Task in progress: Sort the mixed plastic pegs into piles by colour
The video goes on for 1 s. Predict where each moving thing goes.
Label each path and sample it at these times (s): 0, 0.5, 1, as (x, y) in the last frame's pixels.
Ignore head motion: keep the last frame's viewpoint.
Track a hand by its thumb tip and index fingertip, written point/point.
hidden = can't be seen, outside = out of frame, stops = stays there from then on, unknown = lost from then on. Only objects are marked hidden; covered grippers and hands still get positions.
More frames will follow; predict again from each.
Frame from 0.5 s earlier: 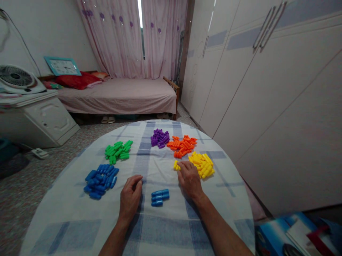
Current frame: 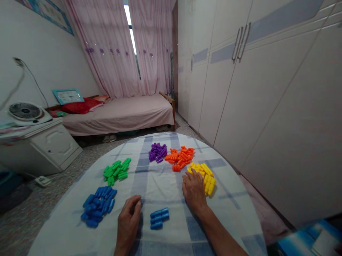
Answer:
small bunch of blue pegs: (159, 218) (162, 221) (114, 205)
left hand: (140, 202)/(141, 198) (165, 228)/(163, 214) (119, 211)/(116, 199)
right hand: (184, 182)/(182, 178) (176, 187)/(172, 187) (176, 188)/(172, 188)

